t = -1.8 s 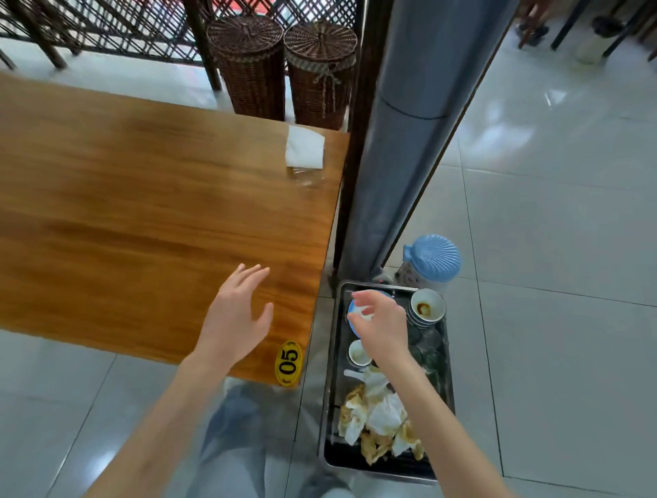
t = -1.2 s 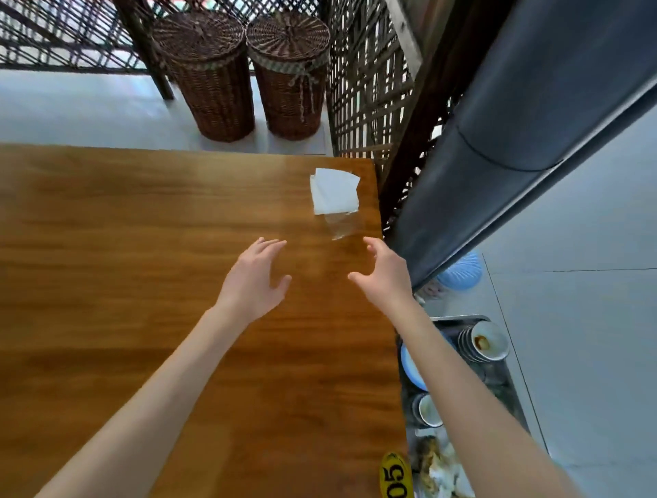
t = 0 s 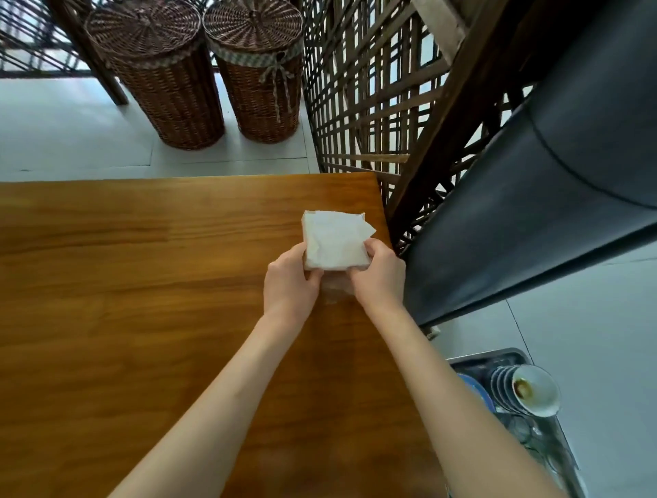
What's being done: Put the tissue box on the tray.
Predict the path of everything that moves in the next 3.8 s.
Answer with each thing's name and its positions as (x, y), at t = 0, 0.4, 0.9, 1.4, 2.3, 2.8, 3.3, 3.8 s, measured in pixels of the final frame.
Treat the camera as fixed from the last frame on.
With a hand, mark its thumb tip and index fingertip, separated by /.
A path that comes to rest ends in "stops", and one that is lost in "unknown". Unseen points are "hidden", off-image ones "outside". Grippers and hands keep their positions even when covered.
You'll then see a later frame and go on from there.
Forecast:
clear tissue box with white tissues: (336, 243) (375, 274) (511, 397) (478, 405) (478, 428) (481, 423) stops
left hand: (322, 266)/(314, 243) (364, 307)/(358, 277) (505, 441)/(510, 413) (476, 436)/(464, 415) (483, 460)/(467, 443) outside outside outside
right hand: (350, 260)/(363, 238) (397, 293)/(409, 263) (545, 433)/(544, 414) (507, 431)/(505, 421) (515, 465)/(517, 429) outside outside outside

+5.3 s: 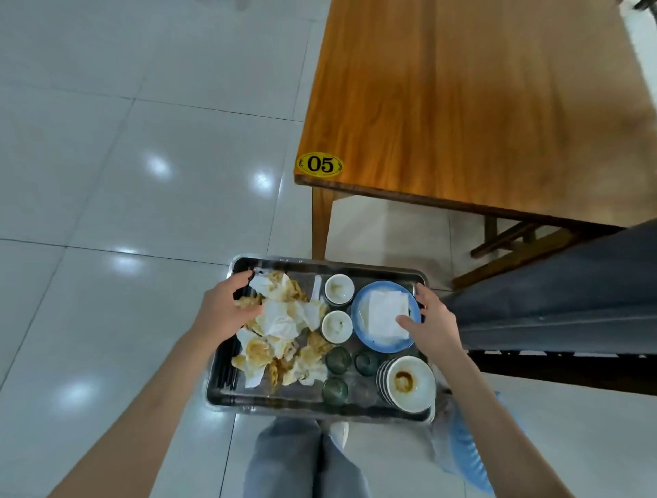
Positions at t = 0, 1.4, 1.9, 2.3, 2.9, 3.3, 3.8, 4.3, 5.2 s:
clear tissue box with white tissues: (387, 314) (387, 313) (387, 314) (390, 314) (420, 329) (449, 364) (489, 456) outside outside
metal tray with dirty dishes and used tissues: (323, 337) (325, 341) (324, 343) (326, 345) (336, 364) (339, 401) (350, 462) outside outside
left hand: (264, 309)/(250, 272) (222, 313)/(220, 291) (220, 318)/(220, 292) (221, 320)/(221, 293) (204, 329)/(206, 296) (181, 350)/(189, 308) (193, 354)/(212, 310) (267, 349)/(302, 311) outside
right hand: (397, 314)/(417, 284) (424, 332)/(427, 315) (423, 339)/(426, 315) (429, 338)/(433, 314) (468, 364)/(470, 331) (510, 408)/(506, 365) outside/(556, 484) outside unknown

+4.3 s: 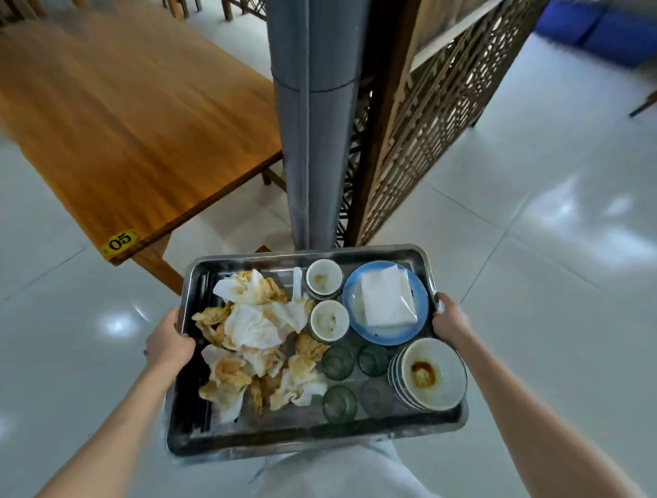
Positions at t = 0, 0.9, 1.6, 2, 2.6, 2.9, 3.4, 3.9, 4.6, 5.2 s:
clear tissue box with white tissues: (387, 298) outside outside outside outside outside outside outside outside outside
metal tray with dirty dishes and used tissues: (313, 348) (553, 358) outside outside outside outside outside outside outside outside
left hand: (181, 338)/(183, 306) (440, 276)/(440, 246) (580, 192)/(574, 170) (618, 143)/(613, 127) (641, 85)/(634, 75) (641, 51)/(635, 43) (643, 15)/(638, 8) outside outside outside
right hand: (440, 316)/(436, 295) outside outside outside outside outside outside outside outside outside

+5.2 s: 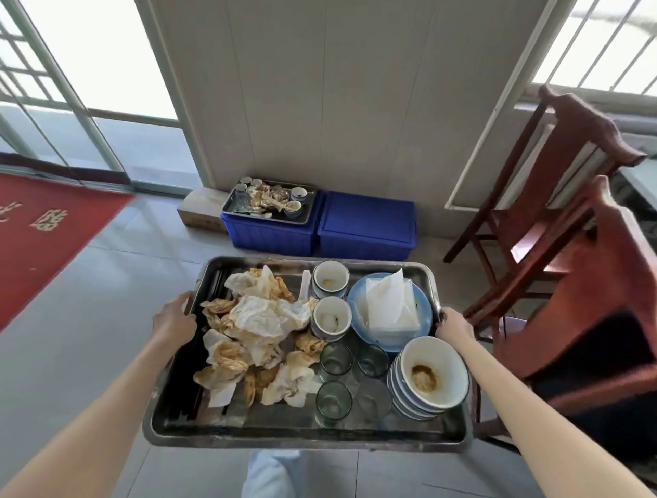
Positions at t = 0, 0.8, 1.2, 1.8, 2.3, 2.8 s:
clear tissue box with white tissues: (391, 305) (387, 171) (397, 158) (394, 182) (392, 202) (391, 206)
metal tray with dirty dishes and used tissues: (312, 351) (337, 191) (357, 172) (362, 193) (364, 213) (363, 216)
left hand: (190, 316)/(190, 293) (272, 169)/(271, 161) (302, 156)/(300, 149) (319, 178)/(318, 173) (325, 199)/(323, 193) (325, 202)/(323, 196)
right hand: (439, 325)/(435, 321) (417, 183)/(414, 183) (421, 167)/(421, 167) (412, 192)/(413, 192) (407, 211)/(408, 211) (406, 215)/(408, 214)

